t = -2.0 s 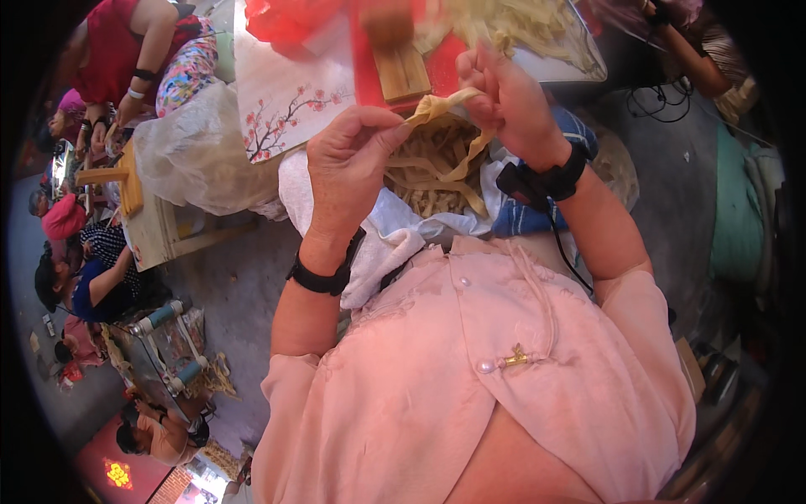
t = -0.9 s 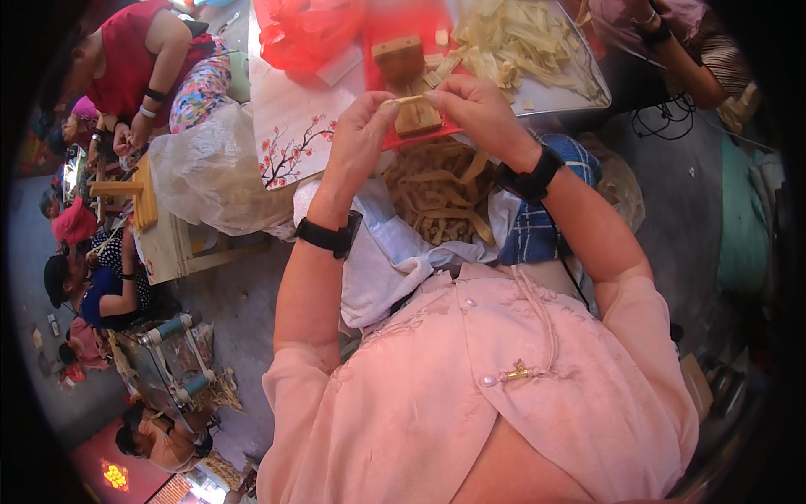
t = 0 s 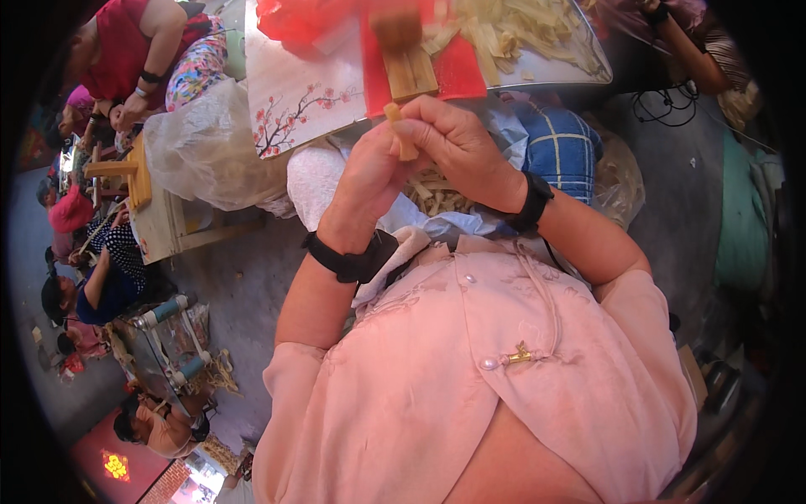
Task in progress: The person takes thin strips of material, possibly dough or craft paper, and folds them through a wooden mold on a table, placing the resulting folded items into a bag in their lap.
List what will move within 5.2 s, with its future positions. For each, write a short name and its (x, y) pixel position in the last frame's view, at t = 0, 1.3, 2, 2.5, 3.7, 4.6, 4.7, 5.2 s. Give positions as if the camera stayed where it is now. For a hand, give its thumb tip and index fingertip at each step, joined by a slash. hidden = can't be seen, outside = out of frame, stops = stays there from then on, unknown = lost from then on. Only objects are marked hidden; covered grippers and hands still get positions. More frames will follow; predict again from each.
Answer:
long pale yellow strip: (401, 130) (422, 99) (430, 125) (410, 64) (404, 122) (410, 112) (409, 119) (425, 99)
left hand: (412, 127)/(427, 124) (420, 111)/(417, 103) (420, 135)/(424, 111) (393, 69)/(401, 71) (431, 134)/(448, 138) (409, 125)/(420, 113) (398, 118)/(409, 110) (395, 105)/(399, 97)
right hand: (404, 121)/(401, 122) (437, 88)/(422, 99) (425, 108)/(425, 118) (431, 62)/(434, 75) (401, 111)/(413, 113) (423, 109)/(428, 108) (422, 120)/(415, 130) (451, 60)/(442, 87)

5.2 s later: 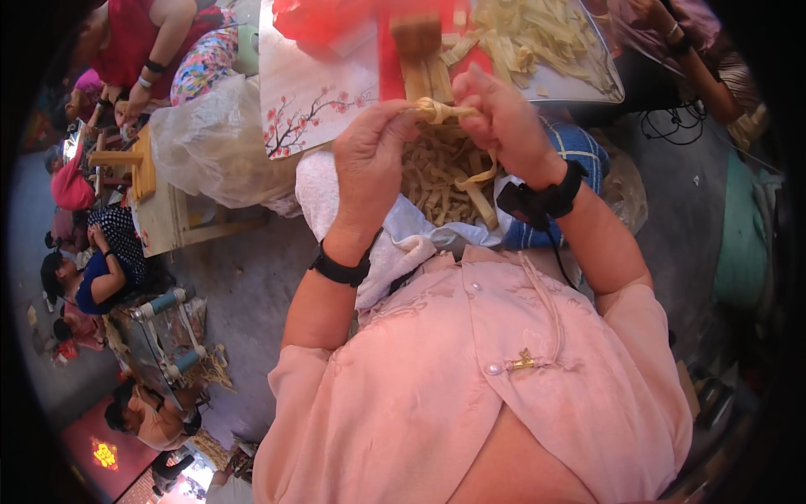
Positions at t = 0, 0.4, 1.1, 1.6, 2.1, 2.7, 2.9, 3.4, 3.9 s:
long pale yellow strip: (441, 112) (431, 119) (427, 79) (448, 82) (412, 150) (416, 134) (416, 125) (424, 109) (428, 118)
left hand: (411, 117)/(415, 108) (398, 114)/(398, 87) (410, 82)/(415, 80) (411, 102)/(398, 86) (421, 127)/(438, 133) (400, 131)/(409, 114) (415, 135)/(421, 129) (426, 130)/(422, 107) (405, 115)/(404, 93)
right hand: (469, 74)/(458, 100) (442, 108)/(445, 114) (448, 77)/(452, 88) (458, 83)/(466, 90) (424, 154)/(412, 159) (425, 123)/(430, 140) (434, 134)/(433, 131) (444, 107)/(449, 115) (447, 98)/(450, 107)

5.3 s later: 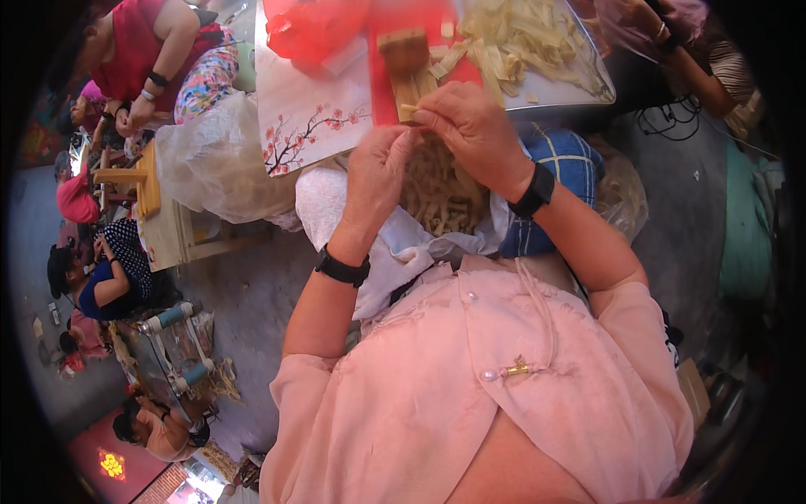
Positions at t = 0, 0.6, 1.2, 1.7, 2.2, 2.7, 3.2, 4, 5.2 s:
long pale yellow strip: (411, 110) (422, 158) (399, 148) (412, 126) (418, 131) (435, 225) (413, 116) (431, 92) (418, 164)
left hand: (412, 133)/(413, 135) (424, 160)/(441, 156) (399, 148)/(402, 138) (415, 138)/(419, 127) (407, 141)/(395, 108) (425, 230)/(413, 224) (408, 124)/(407, 116) (399, 122)/(389, 113) (409, 162)/(402, 145)
right hand: (428, 116)/(429, 111) (413, 139)/(417, 136) (415, 157)/(416, 152) (428, 127)/(424, 136) (436, 120)/(438, 127) (447, 225)/(457, 223) (434, 113)/(442, 121) (444, 96)/(452, 99) (436, 165)/(426, 176)

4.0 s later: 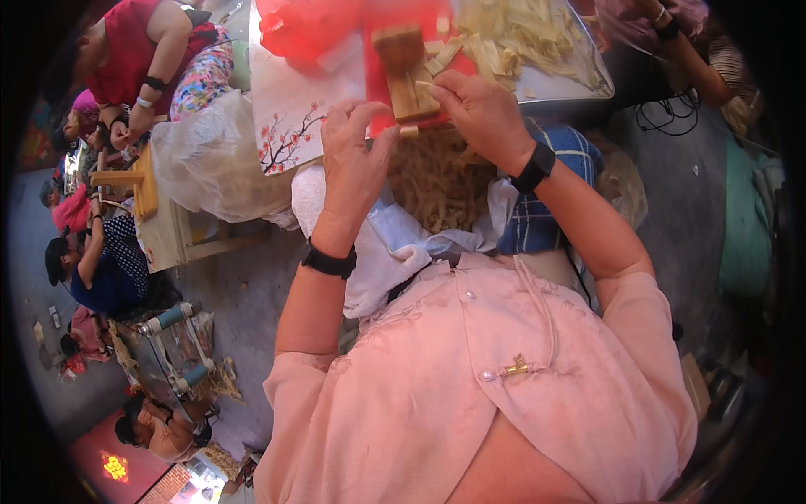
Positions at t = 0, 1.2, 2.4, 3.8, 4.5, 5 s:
long pale yellow strip: (426, 87) (412, 160) (296, 208) (411, 108) (436, 85) (392, 168)
left hand: (393, 118)/(382, 108) (403, 159)/(395, 141) (258, 258)/(254, 259) (395, 108)/(403, 103) (385, 99)/(383, 96) (385, 125)/(419, 126)
right hand: (439, 90)/(447, 93) (430, 162)/(420, 173) (314, 130)/(320, 149) (427, 105)/(440, 115) (436, 82)/(440, 88) (408, 183)/(409, 172)

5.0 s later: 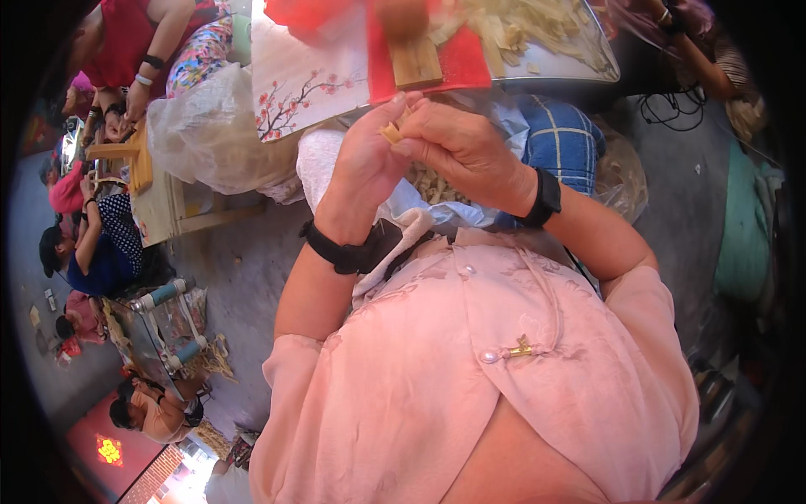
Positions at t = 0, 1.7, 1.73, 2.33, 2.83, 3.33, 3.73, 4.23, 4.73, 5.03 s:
long pale yellow strip: (392, 132) (427, 101) (427, 108) (425, 157) (411, 63) (428, 61) (443, 100) (434, 110) (423, 102) (401, 143)
left hand: (387, 91)/(421, 95) (433, 124)/(413, 83) (441, 133)/(421, 86) (400, 168)/(395, 164) (393, 69)/(391, 62) (388, 61)/(390, 58) (382, 89)/(395, 74) (422, 129)/(416, 111) (403, 118)/(391, 109) (397, 114)/(434, 125)
right hand: (407, 145)/(409, 136) (442, 89)/(439, 98) (437, 97)/(435, 105) (443, 161)/(448, 161) (432, 60)/(439, 72) (437, 55)/(446, 64) (442, 77)/(433, 84) (423, 110)/(438, 135) (426, 106)/(422, 118) (407, 160)/(398, 149)

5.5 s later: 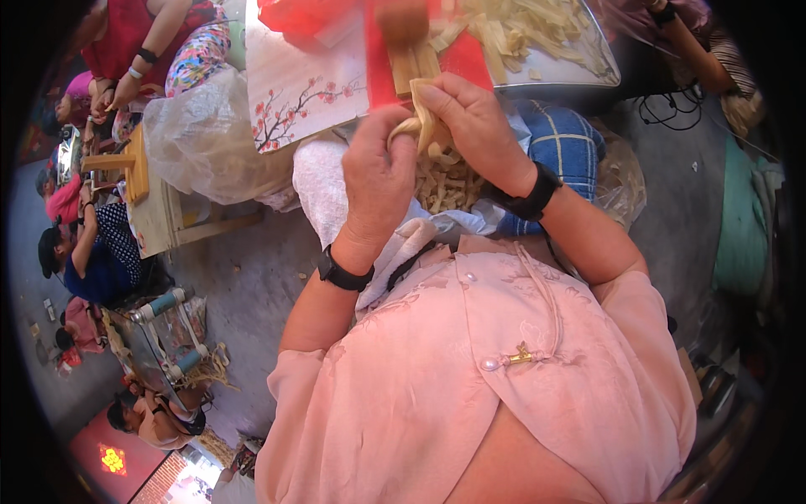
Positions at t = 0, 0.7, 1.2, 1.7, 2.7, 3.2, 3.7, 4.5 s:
long pale yellow strip: (421, 113) (403, 106) (426, 92) (408, 107) (395, 101) (397, 120) (399, 114) (423, 93)
left hand: (407, 133)/(418, 121) (398, 98)/(404, 96) (369, 101)/(371, 97) (390, 115)/(387, 111) (401, 115)/(419, 119) (416, 141)/(424, 133) (396, 121)/(404, 108) (383, 101)/(381, 89)
right hand: (418, 93)/(415, 106) (423, 111)/(408, 121) (468, 60)/(460, 86) (424, 102)/(423, 108) (417, 111)/(414, 102) (404, 117)/(409, 117) (416, 121)/(417, 120) (456, 84)/(455, 95)

